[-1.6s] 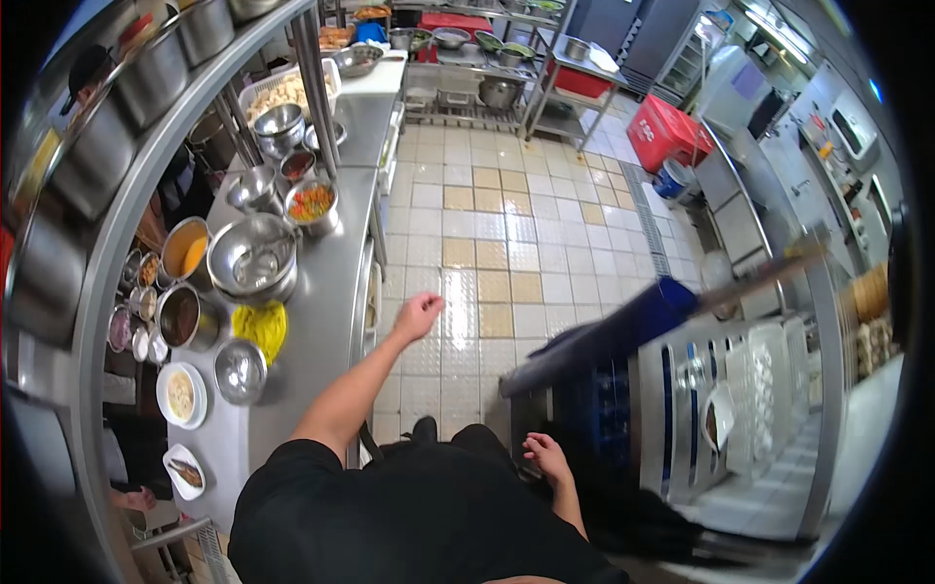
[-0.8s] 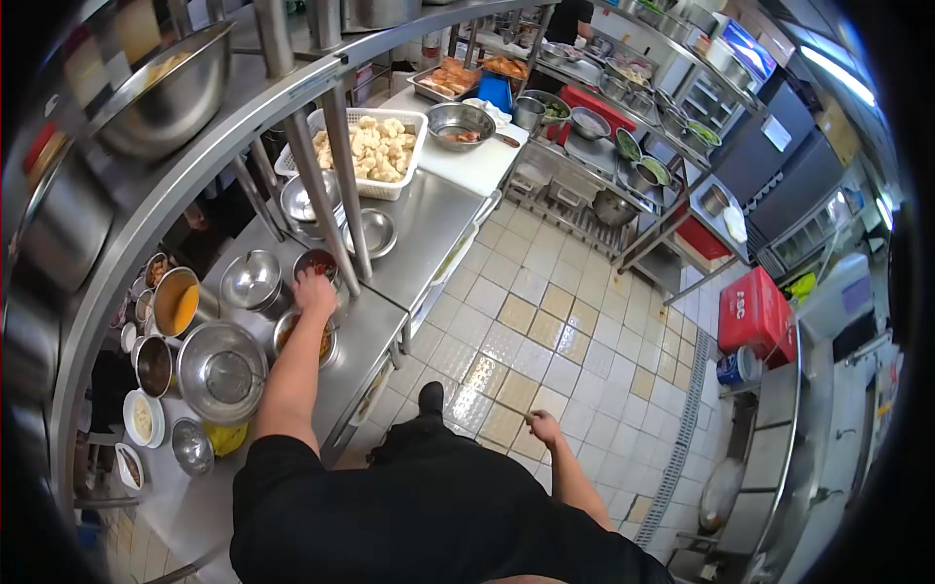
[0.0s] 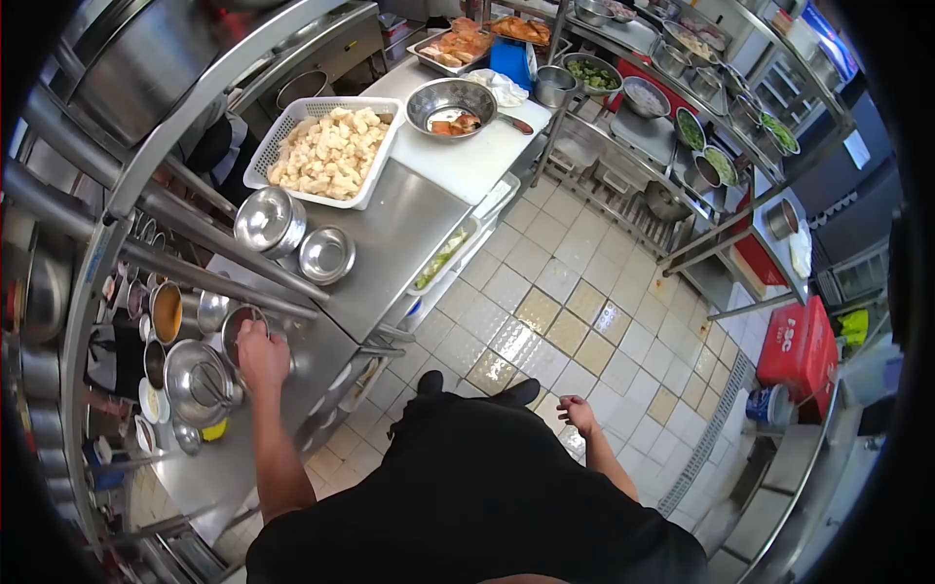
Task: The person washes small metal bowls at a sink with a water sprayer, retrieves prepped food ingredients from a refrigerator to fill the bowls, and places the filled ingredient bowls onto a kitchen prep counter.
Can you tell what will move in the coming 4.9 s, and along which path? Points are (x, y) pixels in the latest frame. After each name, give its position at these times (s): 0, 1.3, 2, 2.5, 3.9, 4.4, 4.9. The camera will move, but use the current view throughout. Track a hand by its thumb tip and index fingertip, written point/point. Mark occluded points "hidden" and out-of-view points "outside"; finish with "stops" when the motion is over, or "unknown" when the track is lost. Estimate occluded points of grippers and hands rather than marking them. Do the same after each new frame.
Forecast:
small cylindrical steel bowl: (245, 334) (785, 368) (819, 329) (801, 291) (570, 226) (457, 203) (363, 205)
small metal spoon: hidden (793, 363) hidden hidden hidden hidden (360, 233)
left hand: (271, 336)/(264, 333) (791, 366)/(791, 356) (828, 325)/(829, 321) (809, 303)/(809, 296) (589, 242)/(582, 238) (420, 214)/(407, 228) (362, 244)/(360, 250)
right hand: (562, 399)/(559, 401) (785, 377)/(786, 383) (820, 340)/(823, 341) (810, 301)/(813, 302) (593, 222)/(597, 210) (479, 193)/(483, 183) (382, 194)/(388, 190)

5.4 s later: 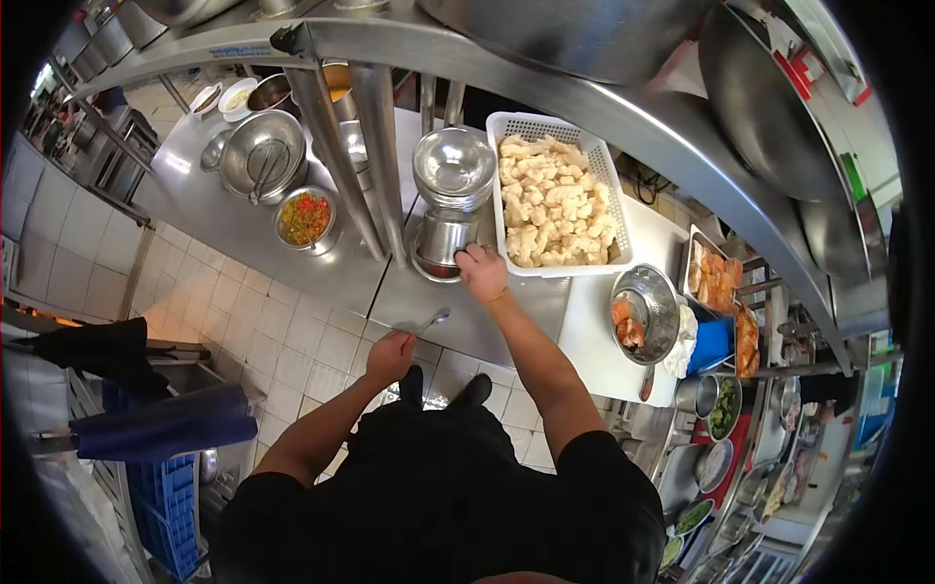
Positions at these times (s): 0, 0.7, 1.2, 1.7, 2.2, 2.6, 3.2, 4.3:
small cylindrical steel bowl: (446, 239) (452, 227) (508, 236) (559, 457) outside outside outside hidden
small metal spoon: (430, 324) (420, 310) (419, 309) (564, 451) outside outside outside hidden
left hand: (415, 339)/(410, 345) (402, 326)/(396, 331) (401, 329)/(407, 343) (530, 438)/(521, 431) outside outside unknown
right hand: (464, 264)/(463, 263) (473, 257)/(477, 257) (528, 251)/(538, 260) (554, 459)/(557, 469) outside outside outside unknown

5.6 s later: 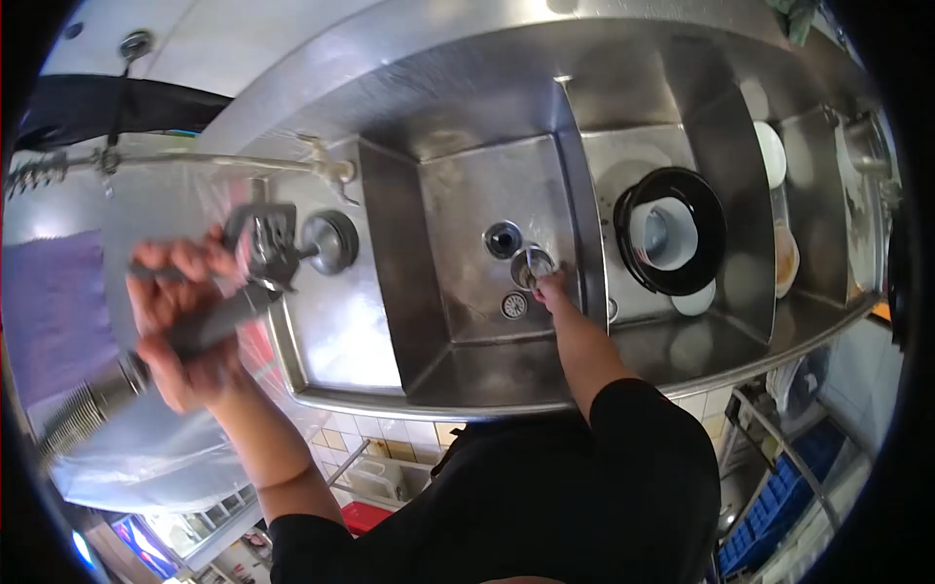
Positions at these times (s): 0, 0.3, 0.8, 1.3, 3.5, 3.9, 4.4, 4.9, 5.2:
small cylindrical steel bowl: (532, 267) (523, 242) stops
water sprayer with coiled hose: (272, 255) (405, 305) (403, 477) (372, 527) hidden (379, 364) (391, 460) (396, 443) (369, 418)
left hand: (134, 361)/(155, 240) (311, 396)/(322, 298) (309, 485)/(336, 444) (313, 479)/(340, 457) (623, 311)/(568, 246) (260, 350)/(263, 311) (307, 387)/(332, 388) (345, 369)/(359, 357) (322, 401)/(285, 295)
right hand: (536, 274)/(543, 269) (539, 279)/(546, 282) (666, 368)/(669, 372) (674, 357)/(675, 364) (674, 393)/(671, 391) (669, 367)/(665, 366) (668, 367)/(670, 371) (670, 364)/(673, 366) (580, 359)/(581, 350)

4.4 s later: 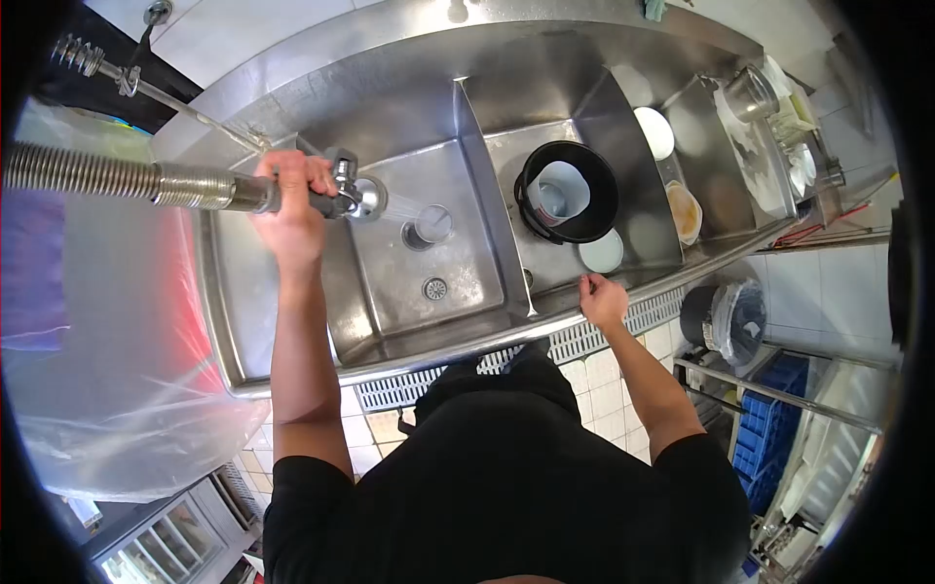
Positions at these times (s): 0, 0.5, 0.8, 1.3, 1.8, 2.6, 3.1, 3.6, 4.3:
small cylindrical steel bowl: (434, 225) (434, 225) (434, 225) (431, 220) (431, 222) (418, 243) (402, 224) (442, 223) (442, 223)
water sprayer with coiled hose: (345, 194) (352, 187) (329, 183) (307, 209) (283, 211) (267, 218) (274, 214) (332, 169) (381, 157)
left hand: (290, 151)/(303, 166) (317, 149)/(325, 150) (296, 167)/(279, 123) (262, 238)/(240, 203) (241, 247)/(223, 214) (236, 259)/(222, 229) (244, 253)/(235, 223) (312, 184)/(300, 174) (347, 138)/(363, 152)
right hand: (584, 278)/(589, 286) (586, 277)/(590, 282) (499, 277)/(498, 271) (448, 222)/(446, 217) (447, 229)/(450, 226) (433, 241)/(431, 238) (426, 234)/(426, 230) (475, 268)/(478, 258) (477, 304)/(484, 298)

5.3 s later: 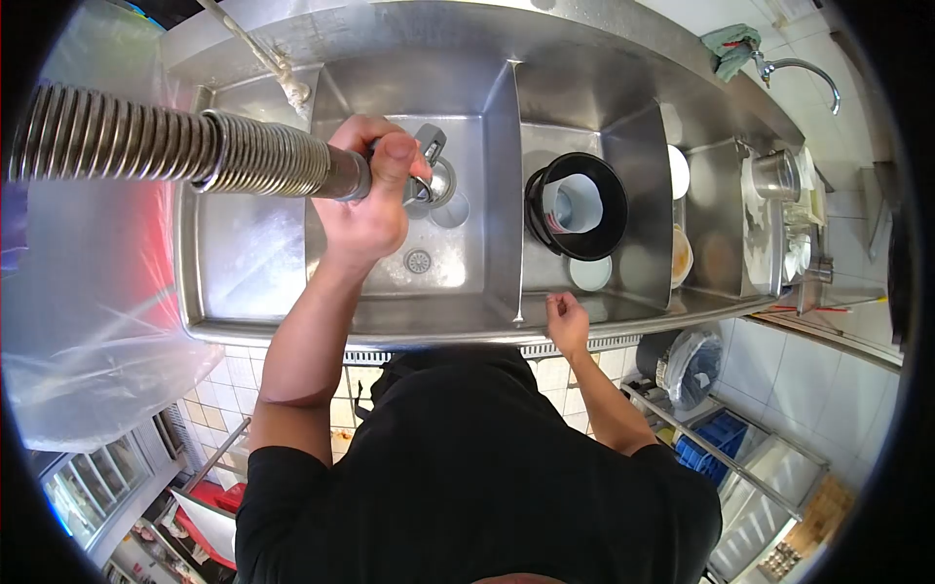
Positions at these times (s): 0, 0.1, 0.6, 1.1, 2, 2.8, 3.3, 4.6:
small cylindrical steel bowl: (451, 209) (451, 209) (451, 209) (451, 209) (451, 209) (444, 201) (440, 197) (413, 215)
water sprayer with coiled hose: (424, 174) (423, 174) (428, 193) (425, 183) (251, 25) hidden hidden hidden
left hand: (400, 136)/(407, 154) (395, 134)/(405, 154) (418, 148)/(410, 163) (423, 132)/(420, 125) outside unknown
right hand: (549, 298)/(552, 304) (550, 294)/(553, 301) (550, 295)/(553, 303) (551, 294)/(555, 303) (241, 247)/(243, 240) outside/(121, 7) (455, 206)/(454, 205) (430, 207)/(429, 209)

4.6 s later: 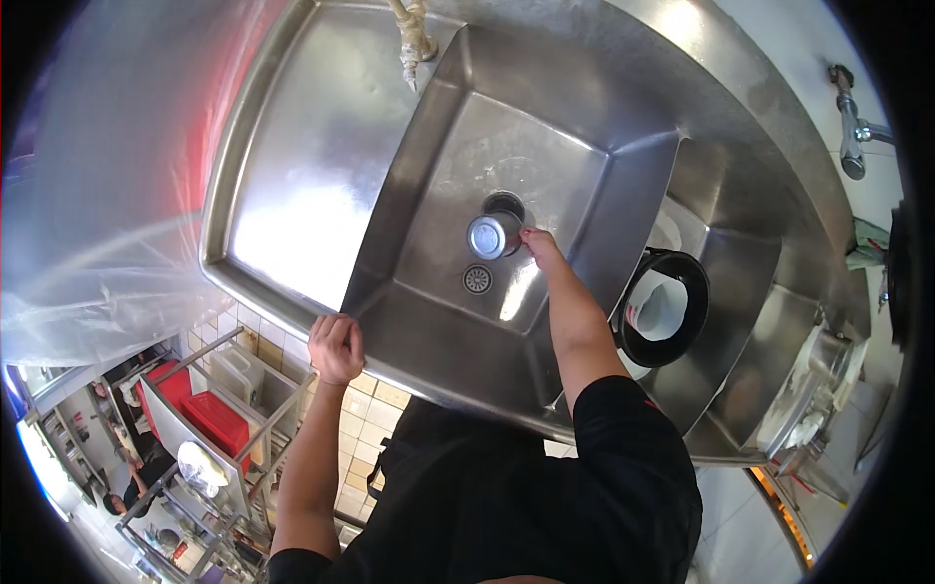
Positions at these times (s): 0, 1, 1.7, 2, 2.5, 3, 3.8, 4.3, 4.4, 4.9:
small cylindrical steel bowl: (495, 235) (403, 331) (337, 348) (161, 404) (124, 404) (147, 418) (167, 440) hidden hidden hidden
small metal spoon: hidden hidden hidden hidden (126, 402) (147, 420) hidden hidden hidden hidden
glass refrigerator door: (62, 377) (62, 377) (62, 377) (62, 377) (62, 377) (62, 377) (55, 393) (44, 373) stops
left hand: (353, 324)/(354, 326) (298, 398)/(297, 395) (311, 438)/(317, 438) (192, 404)/(194, 399) (138, 411)/(141, 413) (150, 428)/(152, 428) (171, 454)/(172, 459) (144, 417)/(145, 416) (139, 415)/(139, 414) (64, 397)/(61, 396)
right hand: (516, 232)/(514, 232) (455, 347)/(454, 333) (374, 377)/(370, 366) (164, 388)/(162, 386) (123, 391)/(122, 398) (108, 382)/(104, 386) (77, 378)/(74, 382) (77, 380)/(75, 380) (76, 381)/(74, 380) (82, 414)/(80, 413)

